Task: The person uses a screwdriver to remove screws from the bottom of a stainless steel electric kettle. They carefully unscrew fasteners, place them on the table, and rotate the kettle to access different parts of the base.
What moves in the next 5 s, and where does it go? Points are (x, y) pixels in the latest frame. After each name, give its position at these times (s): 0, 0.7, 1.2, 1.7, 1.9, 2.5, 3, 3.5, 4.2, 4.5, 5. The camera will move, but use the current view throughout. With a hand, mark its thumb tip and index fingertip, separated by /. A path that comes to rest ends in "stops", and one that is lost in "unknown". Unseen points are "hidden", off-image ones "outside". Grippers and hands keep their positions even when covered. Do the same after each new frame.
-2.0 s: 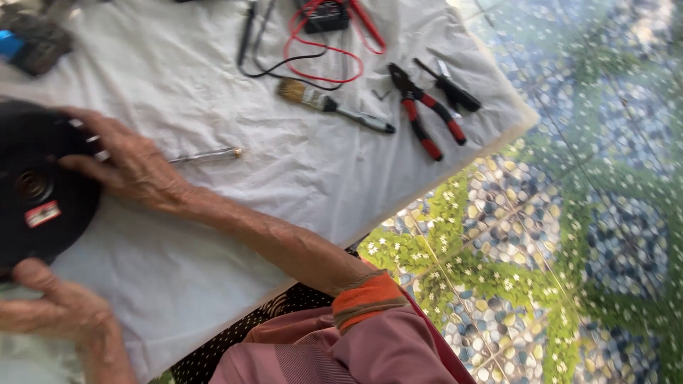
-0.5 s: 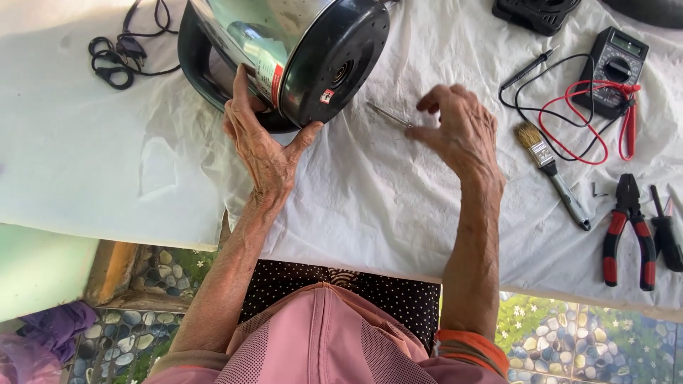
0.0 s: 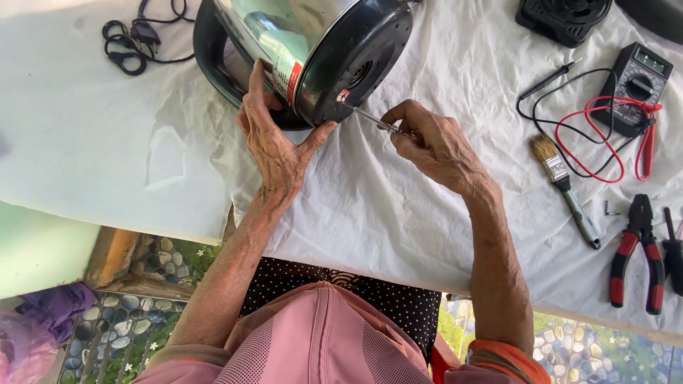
stainless steel electric kettle: (304, 38) (306, 41) (306, 41) (307, 42) (305, 43) (306, 41) (305, 44) (305, 44) (303, 41) (299, 20) (301, 27)
right hand: (402, 141)/(387, 131) (402, 133)/(390, 127) (401, 133)/(388, 125) (399, 135)/(387, 125) (400, 136)/(387, 126) (401, 136)/(387, 125) (403, 134)/(389, 122) (401, 136)/(387, 124) (397, 134)/(382, 125) (384, 125)/(367, 141) (383, 130)/(369, 139)

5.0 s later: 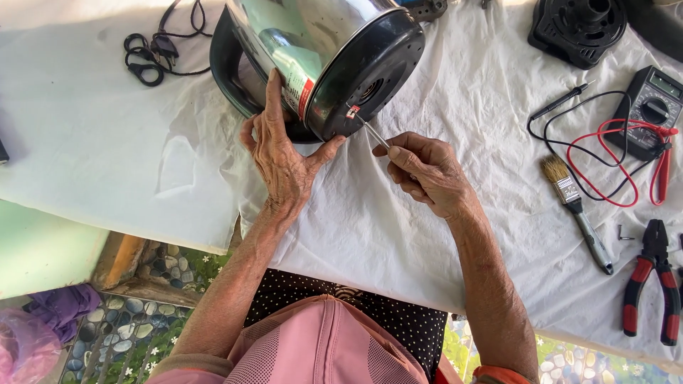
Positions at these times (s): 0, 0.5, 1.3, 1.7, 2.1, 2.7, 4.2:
right hand: (392, 148)/(377, 156) (391, 151)/(384, 152) (386, 147)/(369, 160) (387, 148)/(376, 159) (390, 145)/(394, 133) (393, 148)/(385, 147) (391, 145)/(390, 140)

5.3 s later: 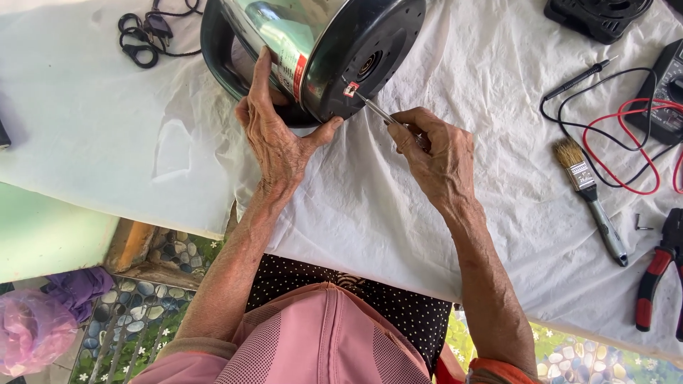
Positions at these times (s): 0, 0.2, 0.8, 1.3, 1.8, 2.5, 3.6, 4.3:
stainless steel electric kettle: (313, 32) (312, 31) (313, 31) (312, 31) (311, 34) (309, 31) (301, 14) (300, 14)
left hand: (342, 117)/(266, 64) (342, 117)/(265, 63) (342, 117)/(266, 65) (342, 117)/(266, 63) (342, 118)/(267, 66) (335, 120)/(259, 59) (364, 57)/outside (319, 25)/outside
right hand: (393, 127)/(391, 126) (391, 125)/(393, 129) (393, 130)/(383, 137) (385, 131)/(397, 121) (390, 127)/(399, 127) (378, 140)/(383, 132) (387, 131)/(390, 126) (386, 133)/(388, 130)

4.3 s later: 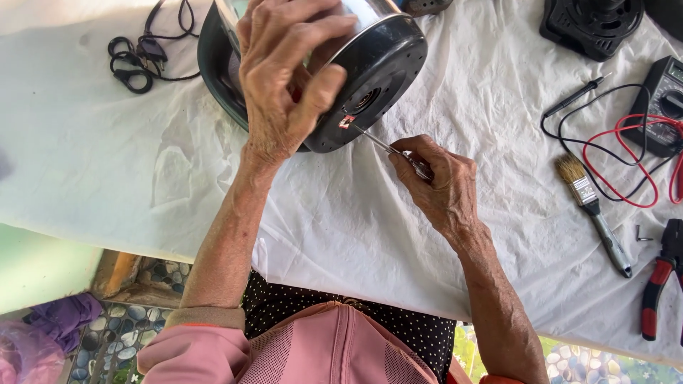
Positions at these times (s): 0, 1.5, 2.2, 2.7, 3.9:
stainless steel electric kettle: (316, 51) (320, 29) (327, 46) (327, 51) (325, 53)
clear-handled tester screwdriver: (396, 153) (388, 151) (381, 152) (382, 151) (376, 154)
left hand: (339, 64)/(347, 23) (212, 21)/(214, 24) (230, 46)/(217, 36) (228, 46)/(213, 47) (226, 48)/(214, 40)
right hand: (394, 157)/(396, 154) (393, 158)/(395, 143) (391, 160)/(387, 153) (395, 158)/(387, 154) (386, 157)/(377, 158)

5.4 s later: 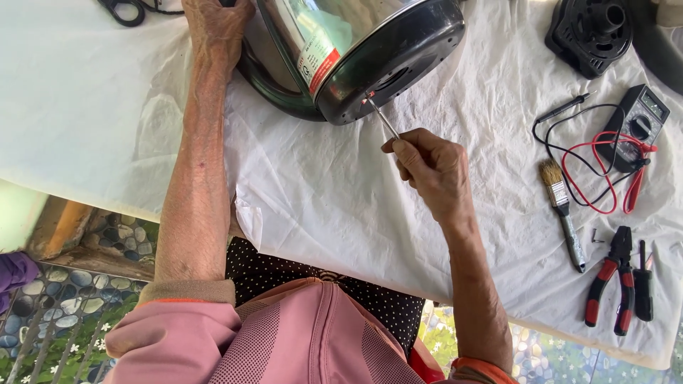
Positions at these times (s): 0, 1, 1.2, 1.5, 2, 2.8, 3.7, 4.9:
stainless steel electric kettle: hidden (351, 26) (351, 28) (352, 27) (354, 32) (355, 36) (354, 25) outside
clear-handled tester screwdriver: (396, 137) (400, 137) (400, 140) (425, 158) (436, 143) stops
right hand: (396, 139)/(389, 147) (398, 143)/(398, 145) (392, 144)/(399, 143) (407, 148)/(410, 145) (365, 103)/(380, 97) (375, 113)/(384, 111) (335, 127)/(363, 114) (367, 122)/(370, 117)

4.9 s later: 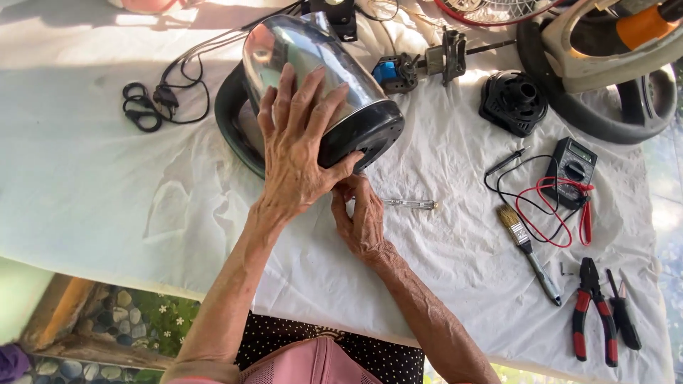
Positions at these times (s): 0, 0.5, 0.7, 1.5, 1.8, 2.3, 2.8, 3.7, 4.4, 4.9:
stainless steel electric kettle: (313, 91) (320, 103) (312, 106) (263, 137) (301, 108) (319, 100) (317, 110) (323, 128) (316, 127) (313, 130)
small metal screw: hidden (352, 221) (352, 221) (352, 221) (352, 221) (352, 221) (352, 221) hidden (362, 149) hidden
left hand: (366, 149)/(344, 89) (360, 156)/(342, 100) (337, 179)/(322, 133) (292, 245)/(256, 222) (331, 188)/(316, 136) (362, 149)/(363, 100) (343, 163)/(330, 115) stops
right hand: (339, 190)/(341, 186) (375, 156)/(389, 127) (362, 173)/(388, 140) (343, 190)/(361, 168) (355, 172)/(384, 139) (378, 154)/(392, 129) (376, 152)/(387, 125) (358, 213)/(358, 210) (368, 150)/(365, 149) (362, 150)/(363, 154)

